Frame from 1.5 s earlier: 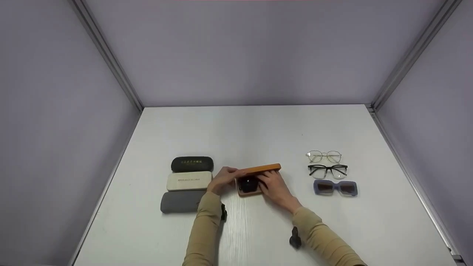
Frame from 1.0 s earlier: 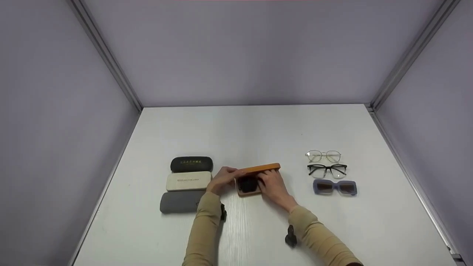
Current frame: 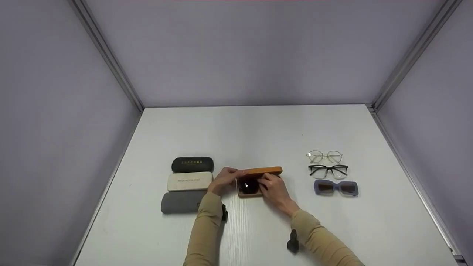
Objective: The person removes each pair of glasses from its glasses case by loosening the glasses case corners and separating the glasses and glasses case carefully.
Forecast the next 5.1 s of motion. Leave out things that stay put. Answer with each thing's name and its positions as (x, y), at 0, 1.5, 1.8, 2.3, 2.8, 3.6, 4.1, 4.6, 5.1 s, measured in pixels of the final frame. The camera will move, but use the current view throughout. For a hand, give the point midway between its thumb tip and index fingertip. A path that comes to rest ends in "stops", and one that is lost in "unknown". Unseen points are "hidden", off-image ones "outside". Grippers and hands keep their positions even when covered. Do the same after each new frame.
black sunglasses: (259, 185) (304, 199) (321, 203) (341, 209) stops
right hand: (257, 183) (304, 196) (321, 202) (342, 206) (340, 203) (287, 176) (275, 175) (273, 181) (272, 182)

